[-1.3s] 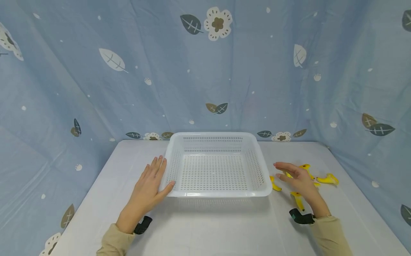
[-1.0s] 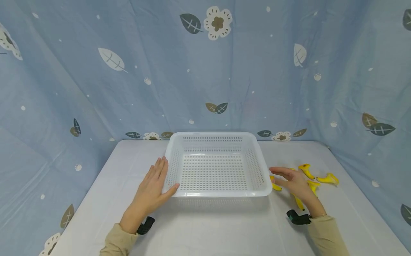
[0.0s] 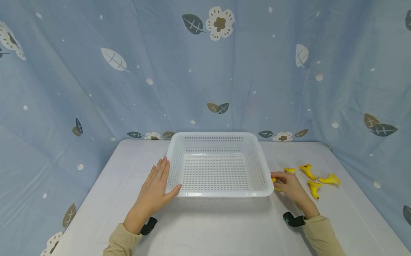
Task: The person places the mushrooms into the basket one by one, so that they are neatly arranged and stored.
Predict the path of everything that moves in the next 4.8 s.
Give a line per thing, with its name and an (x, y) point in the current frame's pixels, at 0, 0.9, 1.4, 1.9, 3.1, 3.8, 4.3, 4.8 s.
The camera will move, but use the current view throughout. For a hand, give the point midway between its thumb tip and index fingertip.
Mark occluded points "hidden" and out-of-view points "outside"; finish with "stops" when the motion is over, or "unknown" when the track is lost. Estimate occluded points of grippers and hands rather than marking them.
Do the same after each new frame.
yellow mushroom: (275, 183) (279, 174) (281, 164) (275, 152) (228, 140) (210, 142) (204, 149) (203, 153)
right hand: (270, 180) (278, 171) (281, 161) (274, 150) (225, 135) (207, 138) (200, 146) (199, 150)

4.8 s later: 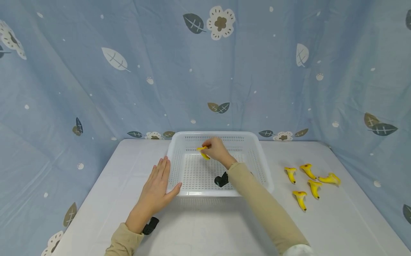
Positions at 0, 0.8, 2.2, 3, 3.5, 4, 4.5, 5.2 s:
yellow mushroom: (204, 153) (203, 156) (201, 161) stops
right hand: (200, 149) (201, 155) (200, 159) (199, 159) (201, 157) (207, 154) (216, 146) (251, 139)

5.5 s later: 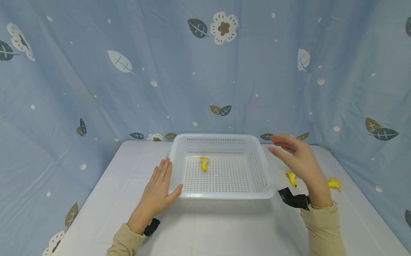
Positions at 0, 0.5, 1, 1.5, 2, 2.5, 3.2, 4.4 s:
right hand: (271, 144) (290, 151) (298, 157) (295, 164) (292, 171) (293, 174) (294, 175) (294, 170)

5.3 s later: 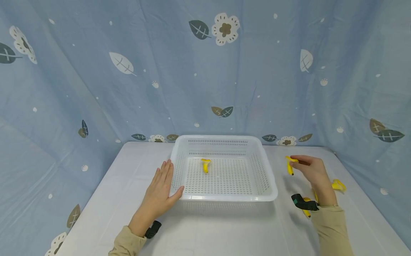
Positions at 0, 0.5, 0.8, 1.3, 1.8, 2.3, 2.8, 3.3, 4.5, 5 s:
yellow mushroom: (290, 164) (284, 159) (279, 159) (268, 161) (259, 156) (252, 147) (241, 142) (230, 145) (222, 158) (222, 161)
right hand: (292, 159) (287, 154) (281, 154) (269, 155) (260, 151) (252, 142) (241, 138) (229, 143) (220, 157) (220, 159)

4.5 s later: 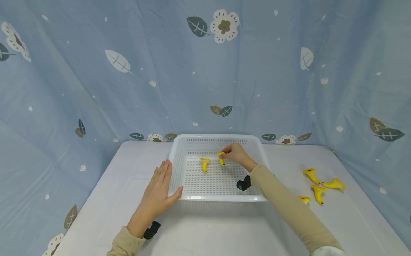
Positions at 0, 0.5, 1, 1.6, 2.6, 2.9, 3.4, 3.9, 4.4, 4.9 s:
right hand: (219, 156) (219, 159) (219, 161) (219, 162) (216, 155) (218, 149) (230, 135) (248, 135) (284, 143) (313, 148)

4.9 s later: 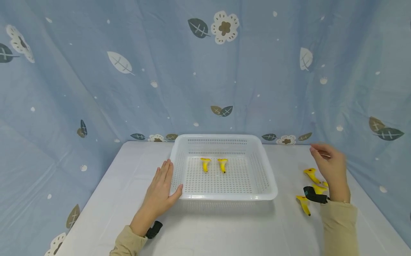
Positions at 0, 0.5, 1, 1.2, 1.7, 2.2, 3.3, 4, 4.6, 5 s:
yellow mushroom: (311, 174) (311, 174) (311, 174) (312, 176) (312, 178) (314, 176) (313, 162) (297, 157) (285, 154) (277, 151)
right hand: (313, 148) (315, 159) (313, 170) (313, 171) (314, 175) (317, 172) (314, 158) (301, 151) (287, 149) (278, 146)

